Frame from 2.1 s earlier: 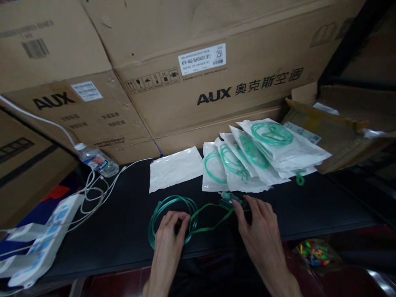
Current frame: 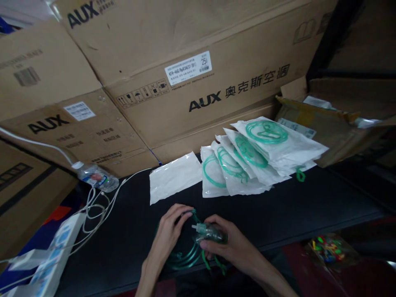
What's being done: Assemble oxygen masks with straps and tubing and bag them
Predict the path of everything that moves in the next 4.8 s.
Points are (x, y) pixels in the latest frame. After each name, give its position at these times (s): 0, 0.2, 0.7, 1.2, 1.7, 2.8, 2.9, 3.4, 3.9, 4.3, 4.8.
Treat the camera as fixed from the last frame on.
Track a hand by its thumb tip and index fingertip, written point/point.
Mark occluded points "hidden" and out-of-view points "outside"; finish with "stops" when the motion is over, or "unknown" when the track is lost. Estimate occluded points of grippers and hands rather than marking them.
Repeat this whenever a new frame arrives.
coiled green oxygen tubing: (184, 246) (184, 244) (180, 243) (180, 243) (178, 243) (181, 241) (180, 240) (199, 241) (219, 227) (207, 245) (209, 257)
green oxygen mask with strap: (210, 233) (212, 223) (210, 227) (212, 235) (210, 238) (213, 231) (213, 233) (240, 227) (245, 200) (235, 217) (246, 255)
white pouch containing green tubing: (213, 172) (213, 172) (213, 172) (213, 172) (213, 172) (213, 172) (213, 172) (217, 176) (213, 163) (211, 169) (211, 169)
left hand: (189, 213)/(194, 211) (189, 215)/(194, 214) (192, 220)/(196, 219) (194, 228)/(198, 225) (193, 231)/(199, 231) (191, 195)/(192, 187) (200, 187)/(197, 183) (223, 172)/(221, 188) (216, 163)/(212, 161) (186, 195)/(182, 195) (188, 231)/(189, 230)
right hand: (200, 242)/(202, 232) (204, 223)/(203, 223) (200, 225)/(203, 226) (198, 227)/(201, 238) (198, 233)/(203, 244) (199, 216)/(202, 230) (202, 216)/(205, 230) (226, 216)/(233, 225) (230, 193)/(238, 202) (221, 203)/(228, 214) (232, 233)/(240, 241)

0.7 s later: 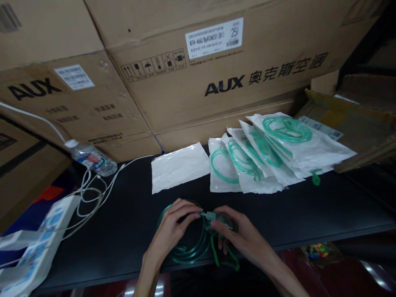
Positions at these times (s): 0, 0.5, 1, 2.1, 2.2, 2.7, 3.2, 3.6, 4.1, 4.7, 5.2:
coiled green oxygen tubing: (186, 238) (186, 237) (183, 237) (186, 235) (185, 234) (207, 237) (228, 224) (214, 241) (215, 253) (208, 245) (217, 229)
green oxygen mask with strap: (218, 224) (220, 232) (217, 235) (221, 229) (221, 231) (253, 228) (259, 199) (246, 216) (255, 256) (246, 249) (257, 246)
white pouch containing green tubing: (223, 166) (223, 166) (223, 166) (223, 166) (223, 166) (227, 170) (221, 156) (218, 162) stops
left hand: (199, 215)/(203, 213) (201, 223)/(205, 220) (200, 225)/(206, 226) (199, 188)/(199, 180) (207, 180)/(204, 175) (236, 166)/(230, 184) (225, 156)/(220, 154) (194, 187)/(187, 186) (193, 225)/(193, 224) (196, 209)/(200, 209) (204, 209)/(204, 203)
right hand: (210, 221)/(211, 221) (207, 222)/(208, 233) (206, 229)/(210, 240) (206, 210)/(208, 225) (209, 211)/(212, 225) (237, 214)/(243, 223) (242, 190)/(250, 200) (232, 200)/(238, 211) (243, 231)/(249, 239) (227, 234)/(230, 240) (235, 219)/(236, 229)

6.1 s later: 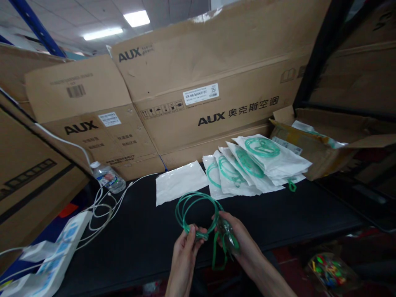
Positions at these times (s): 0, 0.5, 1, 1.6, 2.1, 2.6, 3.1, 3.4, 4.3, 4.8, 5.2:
coiled green oxygen tubing: (198, 215) (199, 211) (200, 209) (204, 199) (197, 217) (198, 220) (200, 224) (202, 222) (199, 223) (199, 222) (203, 219)
green oxygen mask with strap: (228, 234) (218, 232) (217, 227) (223, 217) (219, 225) (218, 232) (220, 233) (222, 235) (220, 238) (220, 241) (224, 240)
left hand: (195, 227)/(199, 231) (207, 227)/(209, 223) (204, 223)/(203, 221) (213, 244)/(213, 237) (180, 227)/(184, 236) (188, 215)/(183, 211) (190, 212)/(192, 213) (195, 205)/(198, 203) (192, 214)/(189, 220) (186, 211)/(188, 212) (194, 209)/(190, 208)
right hand: (219, 211)/(214, 219) (214, 207)/(211, 213) (215, 207)/(212, 209) (219, 198)/(215, 199) (211, 206)/(208, 209) (209, 209)/(206, 214) (208, 215)/(208, 217) (209, 216)/(206, 212) (207, 218)/(207, 215) (207, 221)/(207, 213) (208, 220)/(207, 217)

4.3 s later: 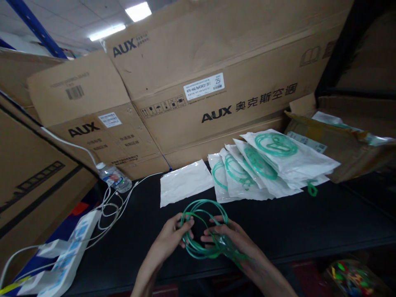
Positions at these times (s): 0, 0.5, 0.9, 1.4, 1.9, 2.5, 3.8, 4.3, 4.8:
coiled green oxygen tubing: (204, 229) (204, 228) (208, 225) (208, 222) (216, 226) (212, 224) (237, 259) (221, 286) (206, 284)
green oxygen mask with strap: (227, 247) (227, 251) (231, 251) (229, 251) (230, 260) (215, 262) (256, 292) outside outside
white pouch with clear front: (186, 182) (186, 182) (186, 182) (186, 182) (186, 182) (186, 182) (188, 231) (187, 226) (187, 225)
left hand: (196, 219)/(194, 225) (190, 216)/(192, 216) (199, 214)/(195, 211) (196, 227)/(197, 219) (204, 236)/(211, 236) (205, 250)/(202, 254) (192, 287)/(198, 248) (194, 271)/(203, 254) (193, 272)/(205, 250)
right hand: (212, 225)/(213, 220) (212, 229)/(212, 217) (213, 228)/(212, 222) (217, 226)/(214, 220) (211, 233)/(207, 222) (199, 236)/(203, 227) outside/(227, 270) outside/(206, 290) outside/(195, 274)

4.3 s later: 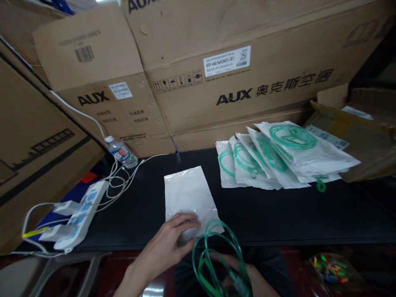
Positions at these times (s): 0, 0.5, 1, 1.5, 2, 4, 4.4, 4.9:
coiled green oxygen tubing: (218, 256) (206, 252) (208, 252) (207, 251) (208, 254) (210, 253) (205, 249) (212, 249)
green oxygen mask with strap: (238, 285) (225, 278) (226, 277) (225, 273) (226, 280) (226, 278) (223, 270) (227, 268)
left hand: (195, 241)/(204, 228) (194, 242)/(207, 225) (195, 241)/(205, 228) (198, 241)/(206, 223) (195, 244)/(207, 224) (190, 225)/(195, 224) (191, 226)/(195, 226) (194, 221)/(196, 227)
right hand: outside/(204, 258) outside/(195, 244) outside/(199, 247) outside/(201, 238) outside/(204, 239) (210, 294)/(198, 255) outside/(203, 234) (210, 277)/(210, 232)

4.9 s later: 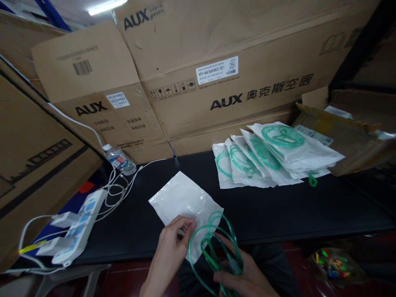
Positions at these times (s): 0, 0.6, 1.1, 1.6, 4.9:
coiled green oxygen tubing: (214, 250) (213, 248) (224, 237) (224, 235) (193, 206)
green oxygen mask with strap: (230, 268) (225, 272) (239, 269) (238, 268) (195, 219)
white pouch with clear front: (186, 210) (187, 205) (194, 204) (195, 205) (198, 209)
left hand: (195, 223)/(198, 229) (200, 224)/(202, 228) (205, 235)/(210, 236) (204, 230)/(208, 232) unknown
right hand: (214, 277)/(212, 234) (210, 294)/(200, 242) (215, 254)/(217, 224) (227, 249)/(222, 221) unknown

